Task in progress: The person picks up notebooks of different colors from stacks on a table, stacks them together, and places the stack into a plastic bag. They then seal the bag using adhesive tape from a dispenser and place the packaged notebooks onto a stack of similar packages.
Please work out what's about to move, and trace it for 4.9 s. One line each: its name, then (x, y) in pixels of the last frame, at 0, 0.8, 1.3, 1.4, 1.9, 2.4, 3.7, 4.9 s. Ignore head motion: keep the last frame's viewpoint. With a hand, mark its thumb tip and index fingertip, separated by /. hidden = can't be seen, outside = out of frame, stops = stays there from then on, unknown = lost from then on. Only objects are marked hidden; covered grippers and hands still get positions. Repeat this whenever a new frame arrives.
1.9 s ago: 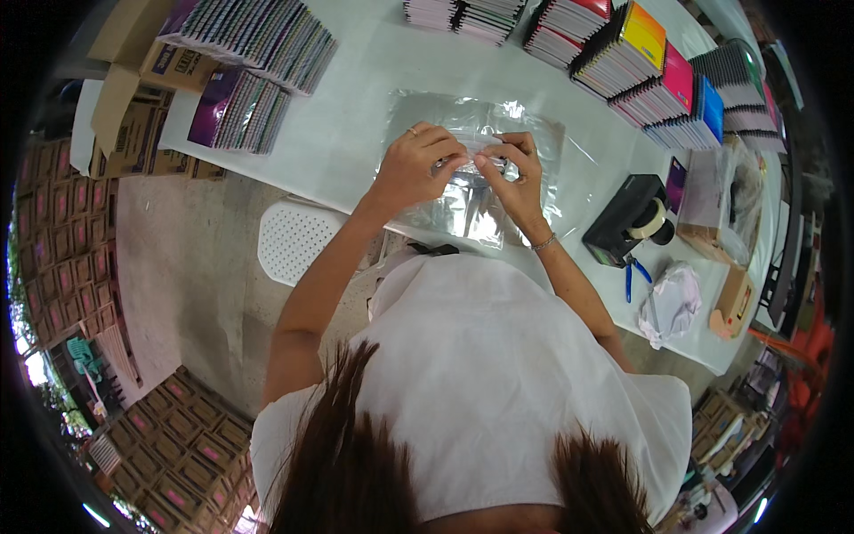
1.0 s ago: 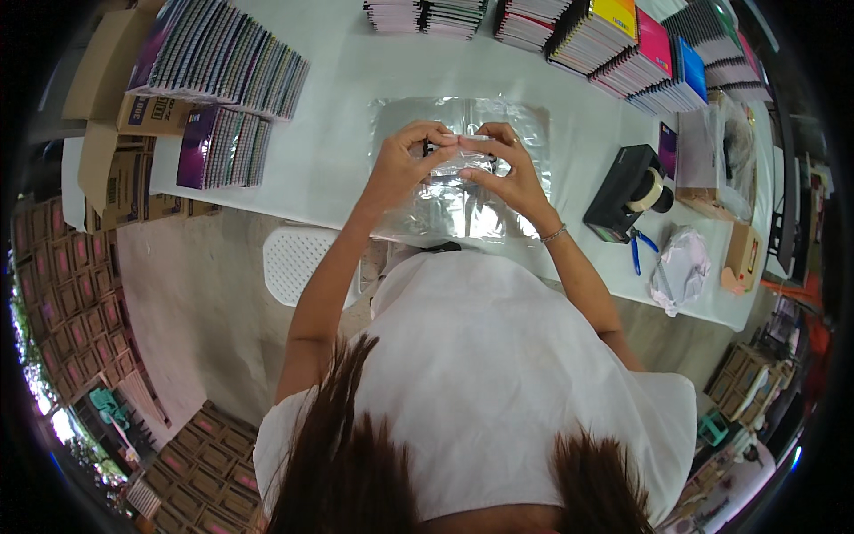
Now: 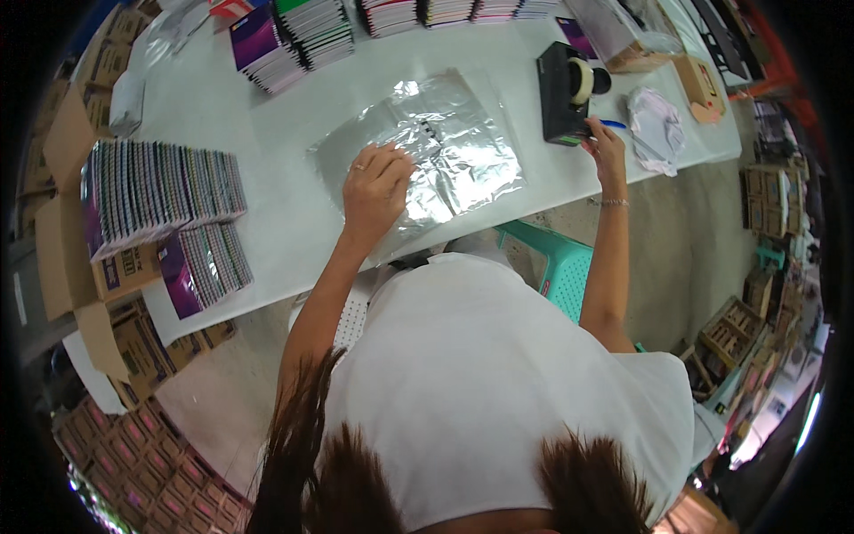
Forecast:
plastic-wrapped pack of notebooks: (408, 150) (407, 149) (410, 150) (408, 151) (405, 151) (404, 165) (159, 306) (166, 281)
left hand: (411, 169)/(409, 166) (414, 166)/(411, 163) (414, 170)/(412, 169) (414, 170)/(413, 168) (414, 174)/(410, 163) (418, 193)/(410, 136) (186, 347)/(159, 337) (237, 220)/(214, 221)
right hand: (592, 119)/(586, 120) (585, 163)/(583, 168) (428, 161)/(435, 172) (423, 158)/(430, 171) (419, 158)/(429, 172) (419, 158)/(433, 174) (498, 114)/(522, 124) outside

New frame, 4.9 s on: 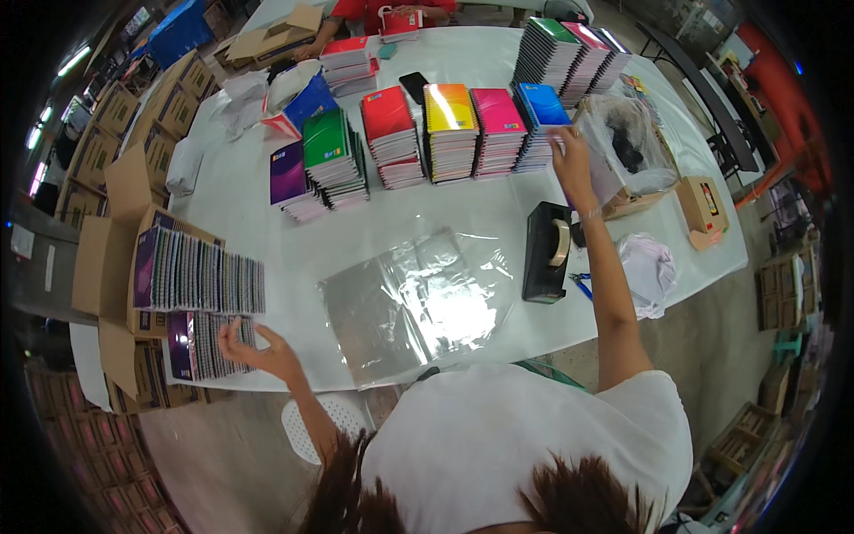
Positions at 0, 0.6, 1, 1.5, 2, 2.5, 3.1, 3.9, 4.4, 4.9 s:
blue spiral notebook: (542, 105) (542, 105) (541, 101) (539, 98) (544, 105) (546, 105) (498, 106) (394, 223) (381, 197) (374, 212)
pink spiral notebook: (498, 111) (498, 111) (498, 111) (498, 111) (498, 111) (498, 111) (498, 111) (500, 104) (372, 226) (368, 239)
left hand: (253, 325)/(236, 321) (382, 258)/(369, 247) (409, 269)/(402, 261) (401, 287)/(395, 280) (414, 268)/(409, 260) (463, 222)/(459, 213) (441, 176)/(456, 165) (377, 220)/(394, 214) (371, 219)/(377, 211) (367, 233)/(369, 222)
right hand: (551, 137)/(554, 133) (554, 113)/(560, 117) (533, 119)/(546, 112) (532, 119)/(537, 110) (554, 131)/(550, 118) (555, 122)/(556, 116) (539, 149)/(533, 142) (528, 130)/(519, 113) (433, 158)/(425, 149) (446, 97)/(466, 63)

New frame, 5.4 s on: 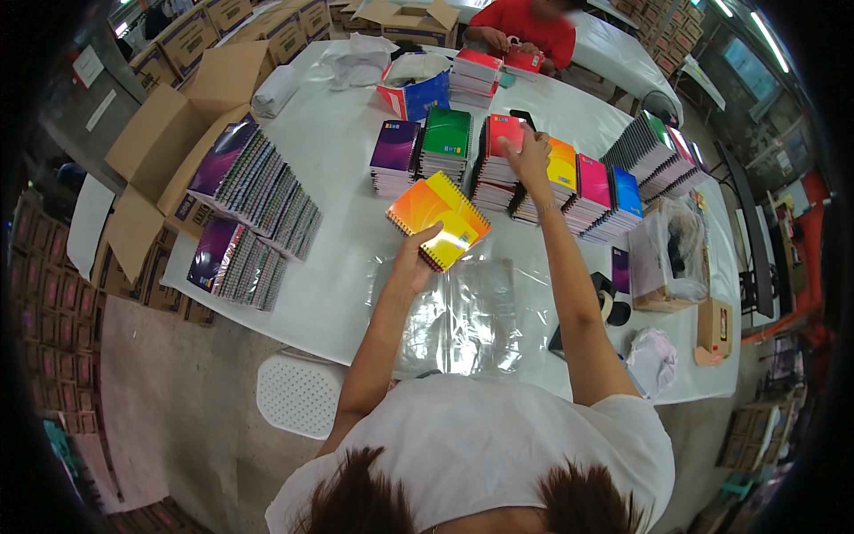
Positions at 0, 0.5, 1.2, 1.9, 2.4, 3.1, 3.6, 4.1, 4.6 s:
yellow-orange spiral notebook: (438, 220) (417, 228) (414, 219) (449, 219) (431, 212) (472, 247) (483, 259) (451, 257) (415, 254)
red spiral notebook: (504, 135) (496, 132) (506, 110) (412, 220) (400, 218) (392, 222) (406, 242) (381, 246) (402, 271)
green spiral notebook: (446, 132) (446, 132) (446, 132) (446, 132) (441, 126) (431, 246) (444, 259) (404, 274) (359, 278)
yellow-orange spiral notebook: (562, 164) (562, 164) (562, 164) (562, 164) (562, 164) (552, 160) (552, 152) (448, 239) (368, 201)
left hand: (440, 222)/(446, 214) (417, 228)/(422, 218) (404, 208)/(421, 204) (407, 220)/(420, 212) (397, 216)/(406, 210) (417, 240)/(429, 236) (428, 245)/(447, 248) (355, 245)/(411, 248) (308, 234)/(372, 231)
right hand: (494, 141)/(523, 124) (474, 159)/(497, 129) (515, 121)/(515, 103) (455, 139)/(467, 126) (443, 126)/(466, 90) (542, 188)/(557, 159) (572, 168)/(569, 155) (460, 191)/(452, 189) (367, 156)/(359, 151)

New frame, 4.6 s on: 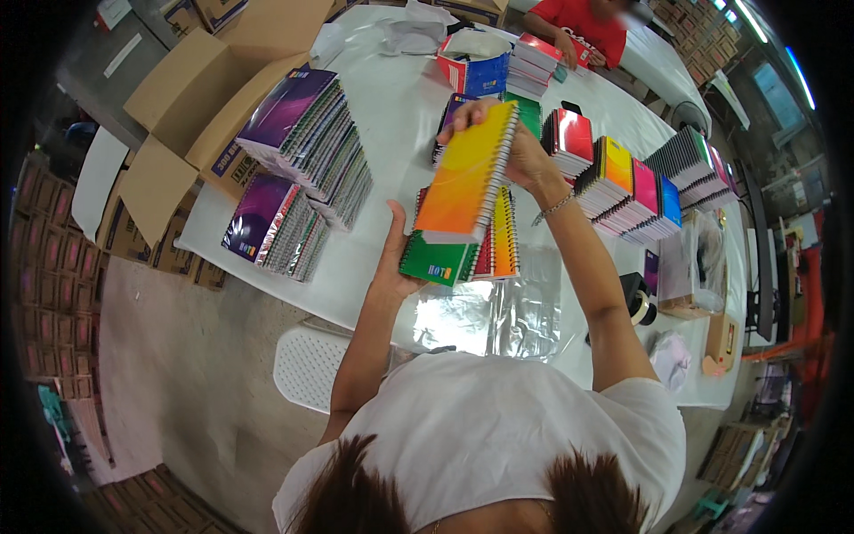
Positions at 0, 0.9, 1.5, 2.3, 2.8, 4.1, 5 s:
yellow-orange spiral notebook: (504, 236) (482, 205) (476, 210) (487, 213) (484, 213) (501, 218) (507, 225)
red spiral notebook: (484, 251) (463, 213) (460, 216) (469, 215) (467, 215) (484, 218) (487, 226)
green spiral notebook: (435, 254) (423, 207) (420, 210) (432, 213) (426, 216) (445, 218) (442, 223)
yellow-orange spiral notebook: (467, 174) (427, 120) (580, 91) (573, 131) (571, 127) (616, 163) (616, 163)
left hand: (388, 200)/(450, 205) (393, 180)/(426, 189) (392, 184)/(426, 194) (407, 188)/(439, 197) (405, 192)/(436, 200) (424, 195)/(452, 201) (425, 204)/(450, 208)
right hand: (487, 128)/(475, 119) (457, 102)/(447, 91) (607, 118)/(607, 111) (599, 156)/(595, 147) (563, 155)/(561, 131) (560, 145)/(563, 124) (541, 136)/(537, 115)

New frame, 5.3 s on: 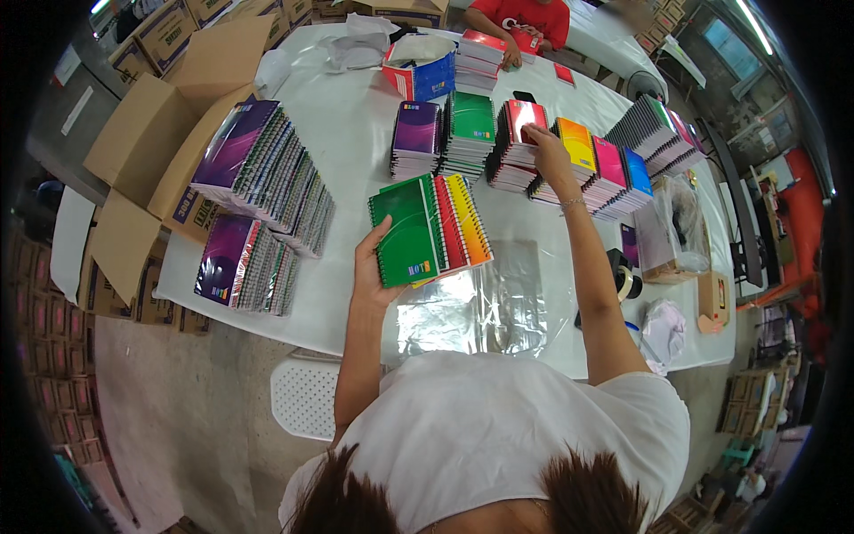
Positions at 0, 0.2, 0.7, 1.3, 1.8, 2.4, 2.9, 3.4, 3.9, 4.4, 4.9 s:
yellow-orange spiral notebook: (468, 220) (476, 216) (480, 211) (469, 203) (407, 167) (433, 222) (510, 305) hidden hidden hidden hidden
red spiral notebook: (450, 224) (461, 219) (465, 214) (457, 207) hidden hidden (493, 307) hidden hidden hidden hidden
green spiral notebook: (406, 231) (420, 226) (425, 218) (414, 217) (348, 208) (351, 226) (430, 264) hidden hidden hidden hidden
red spiral notebook: (526, 121) (530, 123) (534, 121) (437, 118) (383, 216) (386, 239) (483, 314) hidden hidden hidden hidden
purple spiral notebook: (416, 127) (416, 127) (416, 127) (416, 127) (416, 127) (416, 139) (453, 291) (487, 312) (485, 274) hidden hidden
left hand: (386, 218)/(411, 217) (402, 212)/(423, 211) (406, 204)/(429, 203) (362, 197)/(417, 193) (374, 212)/(391, 202) (368, 228)/(386, 221) (429, 281)/(451, 286) (470, 305)/(472, 309) (496, 325)/(464, 276) (484, 330)/(463, 279) (475, 327)/(452, 280)
right hand: (534, 149)/(525, 127) (542, 148)/(535, 136) (553, 134)/(550, 124) (495, 121)/(491, 106) (419, 208)/(399, 191) (453, 136)/(448, 127) (510, 262)/(495, 239) (503, 348)/(504, 316) (496, 332)/(501, 278) (492, 330)/(493, 287) (491, 330)/(497, 288)

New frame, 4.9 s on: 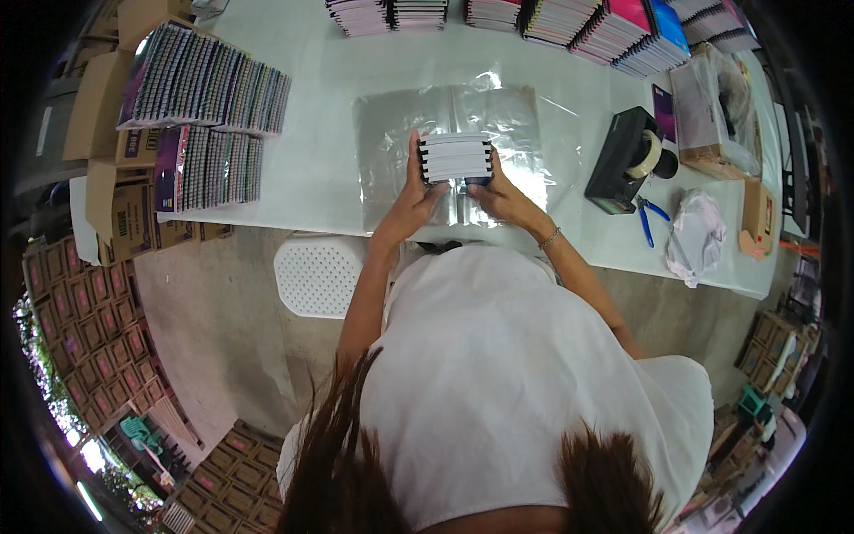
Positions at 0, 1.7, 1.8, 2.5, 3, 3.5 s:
blue spiral notebook: (460, 182) (456, 156) stops
left hand: (447, 189)/(414, 134) (438, 147)/(421, 132) (439, 145)/(422, 132) (436, 143)/(423, 136) (428, 144)/(407, 135) (403, 165)/(390, 146)
right hand: (470, 192)/(478, 142) (472, 164)/(466, 150) (473, 161)/(466, 150) (467, 159)/(476, 149) (483, 158)/(495, 145) (503, 181)/(505, 157)

